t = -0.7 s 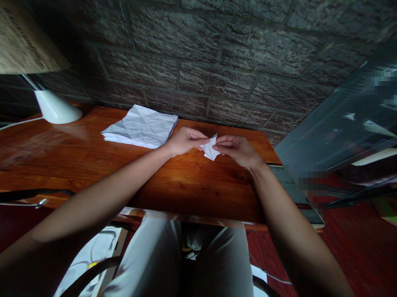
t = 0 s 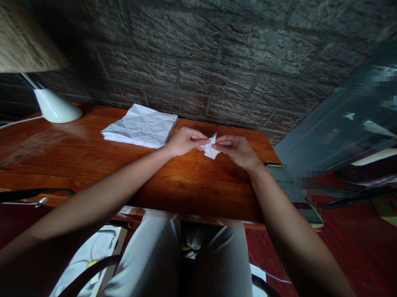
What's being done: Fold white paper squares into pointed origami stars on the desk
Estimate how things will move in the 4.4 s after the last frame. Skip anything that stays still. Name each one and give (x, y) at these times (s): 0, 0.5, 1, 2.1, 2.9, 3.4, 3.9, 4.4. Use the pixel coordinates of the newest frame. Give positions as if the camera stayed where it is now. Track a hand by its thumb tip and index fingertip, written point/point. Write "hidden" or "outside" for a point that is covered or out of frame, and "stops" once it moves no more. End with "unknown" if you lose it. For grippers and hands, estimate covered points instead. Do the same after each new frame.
right hand: (210, 147)/(211, 144) (210, 148)/(212, 144) (209, 145)/(213, 143) (215, 138)/(213, 143) (215, 143)/(214, 145) (212, 144)/(210, 146) (213, 142)/(211, 143) (212, 147)/(211, 146)

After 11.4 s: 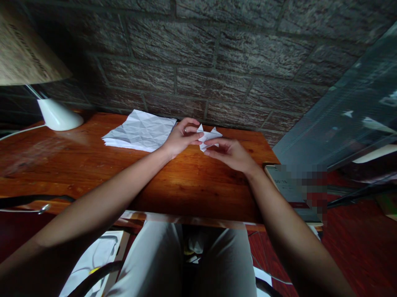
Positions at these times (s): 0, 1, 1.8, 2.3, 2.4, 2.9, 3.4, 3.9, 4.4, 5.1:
left hand: (206, 136)/(199, 125) (210, 142)/(208, 134) (209, 147)/(208, 135) (207, 148)/(209, 135) (207, 148)/(208, 135) (208, 147)/(209, 135) (206, 147)/(209, 135) (207, 148)/(209, 136) (207, 149)/(210, 135) (209, 145)/(210, 132)
right hand: (205, 152)/(202, 147) (207, 145)/(209, 147) (207, 146)/(208, 147) (209, 145)/(208, 147) (209, 145)/(208, 147) (210, 145)/(209, 146) (211, 145)/(209, 148) (211, 146)/(208, 147) (211, 144)/(210, 147) (209, 142)/(216, 138)

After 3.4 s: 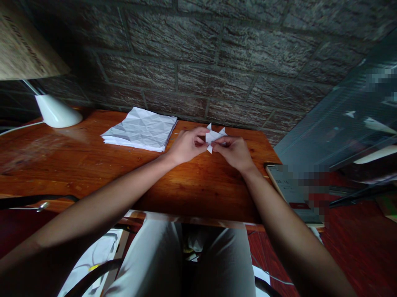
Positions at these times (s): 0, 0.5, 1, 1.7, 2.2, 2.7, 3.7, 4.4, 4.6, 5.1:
left hand: (207, 145)/(210, 133) (208, 147)/(210, 134) (208, 148)/(211, 134) (210, 144)/(211, 131) (209, 144)/(212, 130) (211, 139)/(208, 127) (216, 140)/(210, 143) (215, 136)/(204, 142) (215, 140)/(208, 141) (213, 141)/(211, 138)
right hand: (212, 144)/(210, 147) (212, 145)/(209, 146) (212, 143)/(211, 146) (210, 141)/(217, 137) (213, 138)/(220, 125) (212, 138)/(217, 131) (214, 142)/(211, 140) (210, 147)/(214, 132) (211, 145)/(212, 138) (212, 139)/(212, 138)

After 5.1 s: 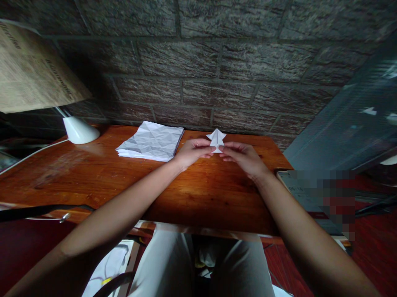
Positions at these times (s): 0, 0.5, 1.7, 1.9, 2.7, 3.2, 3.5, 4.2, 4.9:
folded white origami paper: (216, 140) (214, 142) (217, 145) (216, 149) (215, 149) (217, 141) (219, 137) (220, 147) (216, 152)
left hand: (219, 150)/(217, 147) (216, 143)/(212, 144) (219, 146)/(215, 143) (219, 147)/(212, 151) (217, 147)/(212, 142) (213, 145)/(212, 148) (218, 148)/(217, 136) (216, 141)/(207, 147) (217, 147)/(214, 137)
right hand: (218, 149)/(218, 147) (218, 149)/(218, 145) (220, 145)/(221, 150) (222, 142)/(222, 151) (219, 148)/(220, 145) (223, 145)/(219, 143) (228, 142)/(223, 142) (229, 142)/(228, 134) (223, 146)/(224, 135)

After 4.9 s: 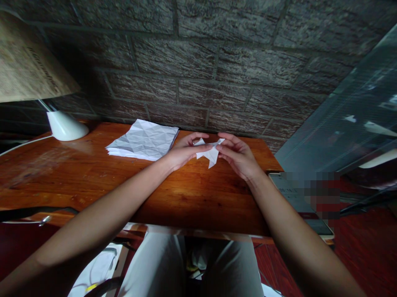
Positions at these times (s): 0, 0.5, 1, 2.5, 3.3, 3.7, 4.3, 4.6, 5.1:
folded white origami paper: (210, 153) (213, 156) (205, 149) (206, 154) (206, 159) (205, 158) (203, 157) (202, 156) (205, 158)
left hand: (212, 147)/(209, 137) (216, 155)/(214, 149) (210, 145)/(205, 140) (209, 137)/(205, 148) (196, 137)/(198, 136) (195, 142)/(200, 140) (195, 142)/(201, 141) (193, 140)/(199, 139) (202, 163)/(207, 150)
right hand: (217, 147)/(218, 135) (213, 150)/(216, 147) (211, 147)/(207, 158) (212, 150)/(214, 143) (211, 157)/(216, 164) (218, 162)/(207, 158) (219, 165)/(206, 160) (219, 161)/(210, 162) (214, 158)/(213, 166)

